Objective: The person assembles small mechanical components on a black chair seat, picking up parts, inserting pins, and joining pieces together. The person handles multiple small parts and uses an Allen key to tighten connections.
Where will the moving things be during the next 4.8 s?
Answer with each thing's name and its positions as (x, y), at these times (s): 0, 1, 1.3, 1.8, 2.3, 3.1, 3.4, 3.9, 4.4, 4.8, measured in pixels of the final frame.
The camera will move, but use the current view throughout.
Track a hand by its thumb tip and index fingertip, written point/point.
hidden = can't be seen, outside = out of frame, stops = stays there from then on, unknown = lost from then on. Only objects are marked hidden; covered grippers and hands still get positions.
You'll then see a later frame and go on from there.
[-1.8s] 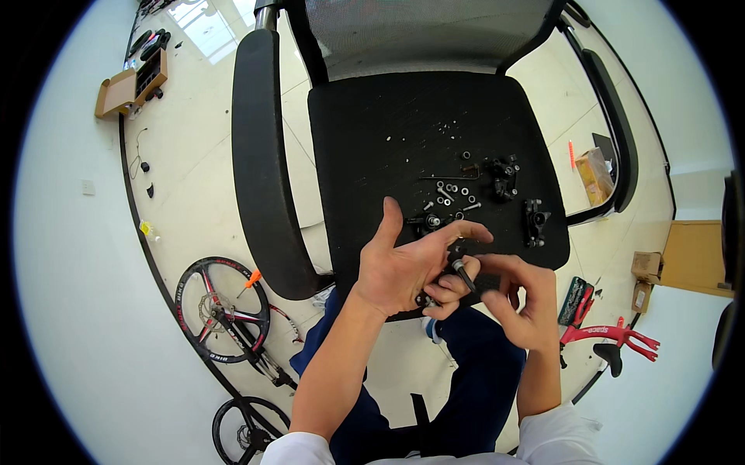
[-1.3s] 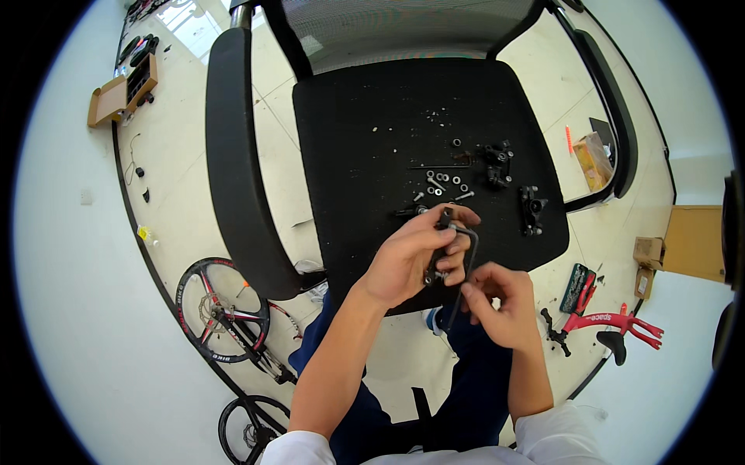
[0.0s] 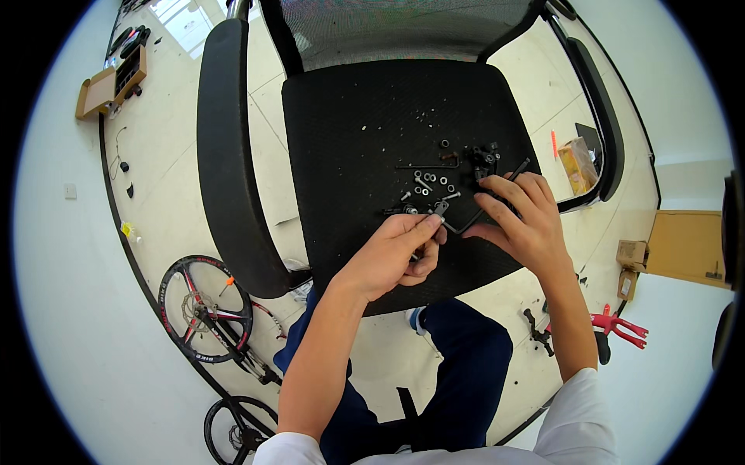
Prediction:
black brake mounting bracket with bolts: (430, 229) (436, 187) (433, 188) (421, 191) (421, 191) (416, 191) (415, 192) (406, 196) (407, 195) (392, 192)
large black Allen key: (488, 202) (483, 197) (481, 197) (470, 203) (470, 202) (463, 201) (462, 203) (450, 203) (441, 209) (463, 196)
left hand: (436, 216)/(441, 244) (298, 275)/(351, 266) (306, 279)/(354, 277) (336, 247)/(366, 263) (301, 272)/(367, 273) (371, 252)/(372, 259) (372, 242)/(371, 253) (422, 199)/(422, 198) (423, 202)/(424, 203) (393, 183)/(404, 188)
right hand: (472, 230)/(484, 197) (477, 201)/(484, 196) (476, 203)/(485, 197) (466, 205)/(477, 199) (466, 205)/(477, 199) (459, 206)/(472, 198) (459, 205)/(473, 198) (449, 206)/(458, 205) (440, 206)/(440, 224) (466, 195)/(461, 222)

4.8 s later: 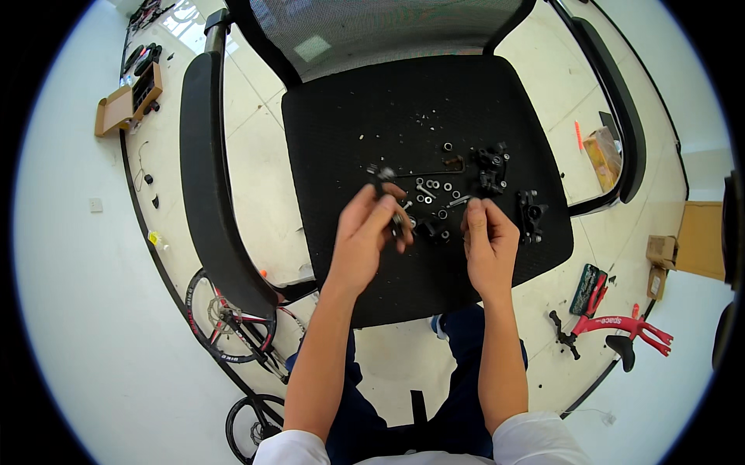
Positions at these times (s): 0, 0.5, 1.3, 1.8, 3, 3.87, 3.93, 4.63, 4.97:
black brake mounting bracket with bolts: (389, 203) (423, 218) (414, 214) (418, 214) (418, 216) (410, 211) (410, 212) (386, 213) (420, 218)
large black Allen key: (466, 203) (459, 203) (448, 202) (451, 256) (450, 220) (474, 244) (477, 241) (435, 226) (448, 226)
left hand: (388, 195)/(402, 198) (420, 216)/(434, 230) (417, 204)/(422, 232) (436, 212)/(423, 220) (433, 213)/(427, 206) (434, 207)/(436, 206) (435, 206)/(436, 208) (408, 200)/(419, 220) (438, 216)/(442, 229)
right hand: (468, 203)/(464, 231) (460, 205)/(458, 215) (450, 209)/(444, 225) (442, 213)/(433, 245) (447, 214)/(435, 239) (477, 249)/(445, 240) (483, 263)/(451, 234) (424, 250)/(421, 234) (532, 262)/(439, 204)

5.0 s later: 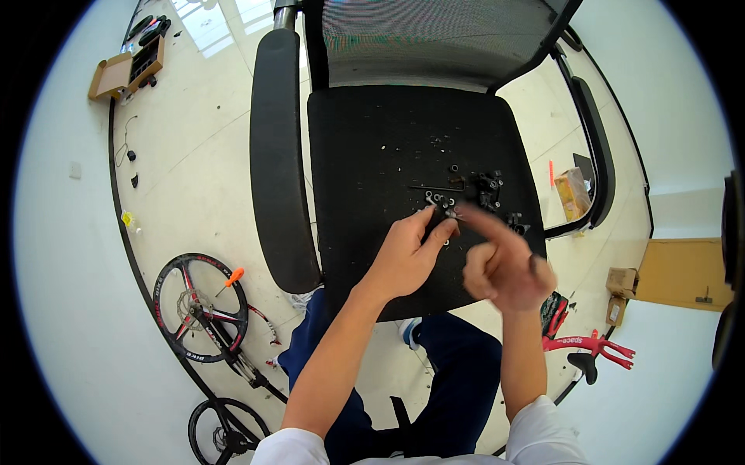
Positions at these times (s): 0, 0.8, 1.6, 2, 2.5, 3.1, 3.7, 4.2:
black brake mounting bracket with bolts: (434, 222) (440, 228) (445, 225) (448, 226) (451, 227) (460, 233) (457, 236) (449, 225)
large black Allen key: (471, 226) (467, 232) (454, 277) (494, 204) (482, 229) (471, 261) (480, 239) (467, 236)
left hand: (452, 221)/(450, 234) (451, 223)/(446, 252) (448, 218)/(447, 251) (458, 222)/(453, 254) (456, 220)/(454, 251) (466, 231)/(459, 260) (465, 234)/(452, 259) (454, 221)/(447, 254)
right hand: (538, 253)/(461, 209) (483, 244)/(460, 230) (478, 260)/(461, 230) (505, 253)/(494, 190) (475, 246)/(467, 214) (484, 247)/(477, 211) (493, 248)/(484, 202) (476, 262)/(470, 251)

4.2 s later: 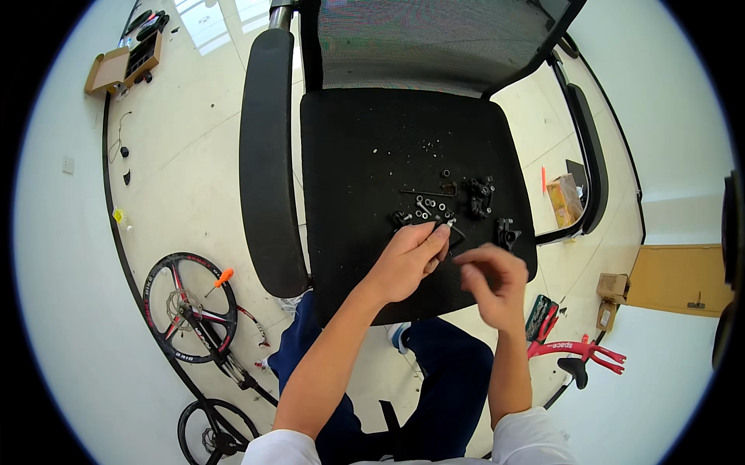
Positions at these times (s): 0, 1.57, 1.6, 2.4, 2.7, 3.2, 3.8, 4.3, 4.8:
black brake mounting bracket with bolts: (440, 230) (435, 243) (435, 245) (400, 258) (407, 261) (378, 232) (440, 235) (479, 223) (459, 236)
large black Allen key: (458, 242) (469, 254) (467, 258) (448, 267) (455, 272) (466, 255) (463, 235) (461, 218) (461, 218)
black brake caliper with silver disc: (402, 221) (402, 221) (402, 221) (402, 221) (402, 221) (402, 221) (413, 240) (391, 234) (396, 251)
left hand: (445, 227)/(437, 259) (439, 237)/(417, 267) (437, 238)/(414, 268) (401, 243)/(387, 277) (415, 252)/(407, 274) (373, 218)/(377, 233) (419, 235)/(426, 223) (404, 238)/(393, 227) (408, 248)/(400, 238)
right hand: (466, 268)/(460, 257) (450, 264)/(481, 255) (446, 267)/(478, 259) (409, 270)/(421, 282) (420, 270)/(433, 288) (450, 249)/(458, 262) (455, 222)/(443, 224) (485, 212)/(474, 227) (462, 219)/(445, 223)

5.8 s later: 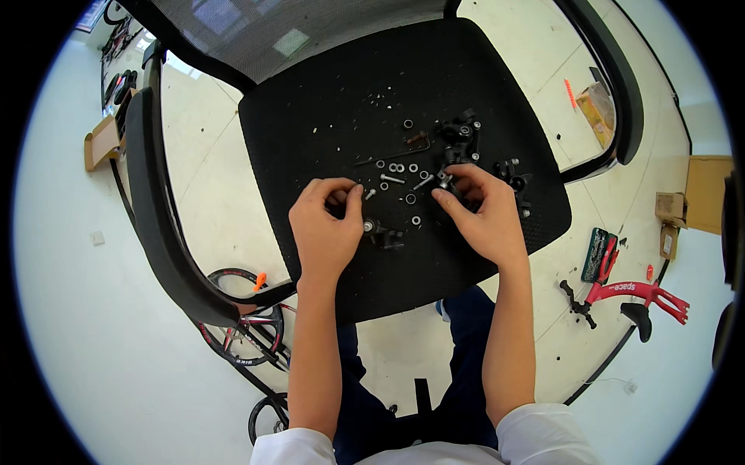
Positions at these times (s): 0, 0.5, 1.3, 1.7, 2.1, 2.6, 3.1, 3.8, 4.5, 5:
black brake mounting bracket with bolts: (454, 189) (446, 203) (445, 201) (440, 206) (471, 180) (482, 178) (471, 183) (453, 189) (425, 195) (413, 200)
black brake caliper with silver disc: (377, 231) (375, 241) (368, 229) (370, 232) (382, 233) (382, 233) (382, 233) (369, 223) (369, 192) (389, 198)
small silver washer: (416, 220) (416, 220) (411, 206) (411, 213) (371, 192) (371, 191) (371, 187) hidden hidden hidden
left hand: (354, 189)/(351, 189) (382, 252)/(378, 222) (389, 232)/(383, 210) (394, 220)/(398, 207) (363, 199)/(361, 187) (367, 197)/(364, 189) (364, 195)/(367, 185) (374, 238)/(367, 209) (363, 191)/(360, 195) (405, 219)/(384, 182)
right hand: (440, 192)/(448, 176) (438, 191)/(441, 182) (417, 213)/(419, 205) (418, 221)/(419, 206) (445, 186)/(448, 173) (454, 179)/(459, 168) (448, 187)/(452, 179) (439, 193)/(441, 180) (427, 181)/(423, 181) (411, 188)/(414, 185)

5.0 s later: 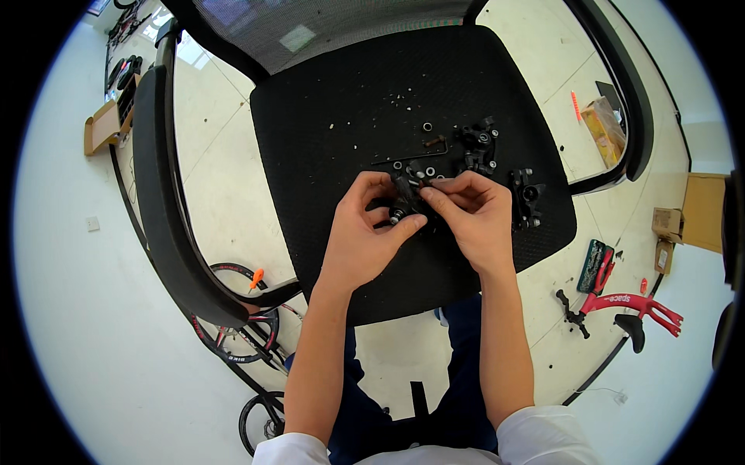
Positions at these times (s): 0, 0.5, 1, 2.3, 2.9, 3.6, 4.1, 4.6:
black brake mounting bracket with bolts: (432, 203) (430, 199) (422, 194) (431, 197) (430, 225) (424, 238) stops
black brake caliper with silver disc: (404, 200) (405, 186) (401, 183) (420, 191) (416, 207) (405, 207) (391, 207) (380, 187)
left hand: (420, 222)/(400, 184) (414, 210)/(390, 174) (406, 204)/(387, 178) (408, 228)/(418, 175) (392, 223)/(405, 193) (384, 222)/(378, 198) (367, 225)/(365, 207) (359, 214)/(358, 203)
right hand: (428, 192)/(430, 189) (436, 189)/(437, 177) (430, 193)/(433, 180) (433, 192)/(441, 160) (440, 219)/(449, 200) (440, 184)/(440, 172) (435, 180)/(438, 175) (449, 183)/(446, 175)

